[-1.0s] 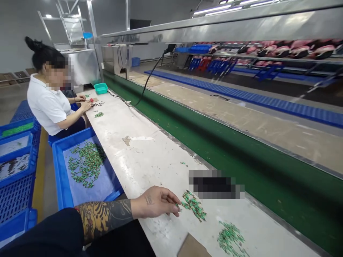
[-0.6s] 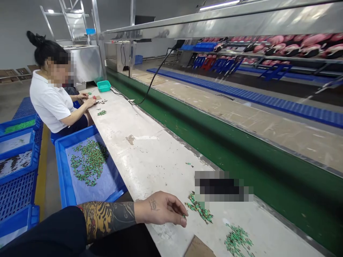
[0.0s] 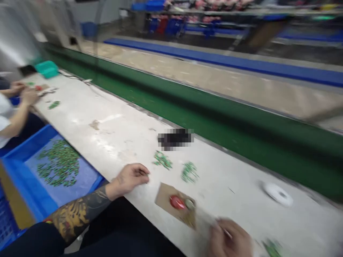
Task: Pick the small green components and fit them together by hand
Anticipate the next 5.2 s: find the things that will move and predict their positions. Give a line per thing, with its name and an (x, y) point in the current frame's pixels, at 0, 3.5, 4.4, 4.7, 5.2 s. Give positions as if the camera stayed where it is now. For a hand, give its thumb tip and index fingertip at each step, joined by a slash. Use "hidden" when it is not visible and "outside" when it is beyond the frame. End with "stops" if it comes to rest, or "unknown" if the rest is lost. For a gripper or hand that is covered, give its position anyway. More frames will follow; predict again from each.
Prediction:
left hand: (154, 182)/(149, 176) (168, 207)/(163, 193) (167, 194)/(166, 189) stops
right hand: (208, 215)/(207, 211) (182, 209)/(178, 213) (171, 196)/(170, 196) stops

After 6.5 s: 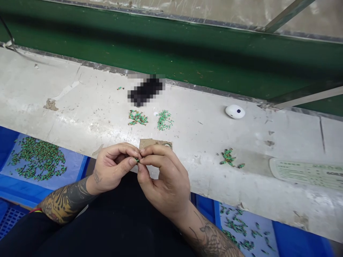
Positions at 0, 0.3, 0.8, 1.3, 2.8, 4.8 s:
left hand: (136, 161)/(137, 157) (135, 159)/(135, 156) (137, 160)/(137, 155) (138, 161)/(138, 157) (144, 160)/(139, 156) (154, 154)/(155, 155)
right hand: (143, 162)/(140, 164) (141, 165)/(141, 163) (143, 165)/(141, 160) (144, 162)/(141, 163) (145, 167)/(137, 158) unknown

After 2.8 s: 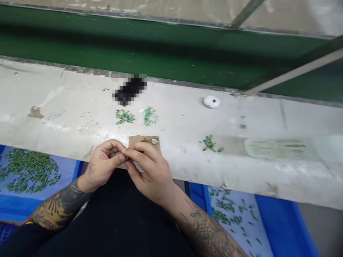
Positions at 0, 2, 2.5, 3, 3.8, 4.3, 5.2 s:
small green component: hidden hidden hidden hidden hidden (123, 119) (129, 139)
left hand: (130, 156)/(126, 152) (142, 149)/(145, 151) (137, 152)/(138, 152) (141, 157)/(143, 154) (120, 118)/(121, 119) (123, 121)/(123, 116) (131, 141)/(129, 137)

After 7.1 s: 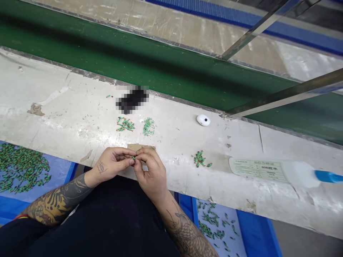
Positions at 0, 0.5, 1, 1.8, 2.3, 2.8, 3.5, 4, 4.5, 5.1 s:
small green component: (133, 158) (134, 159) (134, 160) (133, 164) (133, 164) (131, 164) (130, 165) (129, 165) stops
left hand: (137, 162)/(137, 154) (137, 163)/(139, 156) (136, 162)/(139, 157) (136, 165)/(138, 160) (135, 165)/(136, 162) (133, 168)/(134, 160) (131, 168)/(133, 163) (130, 168)/(131, 161) (128, 167)/(129, 163) (127, 166)/(128, 161)
right hand: (138, 159)/(134, 160) (138, 161)/(134, 161) (136, 162)/(132, 160) (137, 163)/(134, 165) (137, 165)/(133, 167) (135, 164)/(133, 167) (135, 165)/(132, 168) (134, 165)/(131, 167) (132, 165)/(129, 168) (132, 166)/(128, 165)

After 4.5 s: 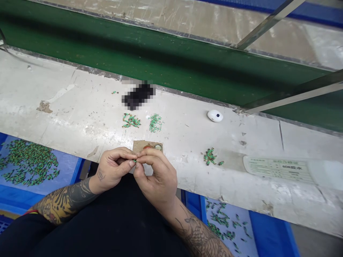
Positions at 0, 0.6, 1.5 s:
left hand: (135, 163)/(136, 159) (134, 162)/(135, 157) (144, 170)/(142, 165)
right hand: (140, 161)/(136, 163) (139, 161)/(136, 161) (142, 164)/(144, 170)

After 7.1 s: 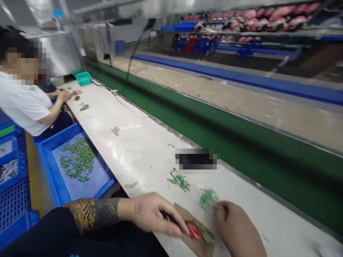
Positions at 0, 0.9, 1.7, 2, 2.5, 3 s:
left hand: (181, 236)/(186, 236) (218, 226)/(213, 228) (211, 230)/(202, 234) (204, 229)/(199, 233) (176, 178)/(176, 178) (183, 183)/(186, 182)

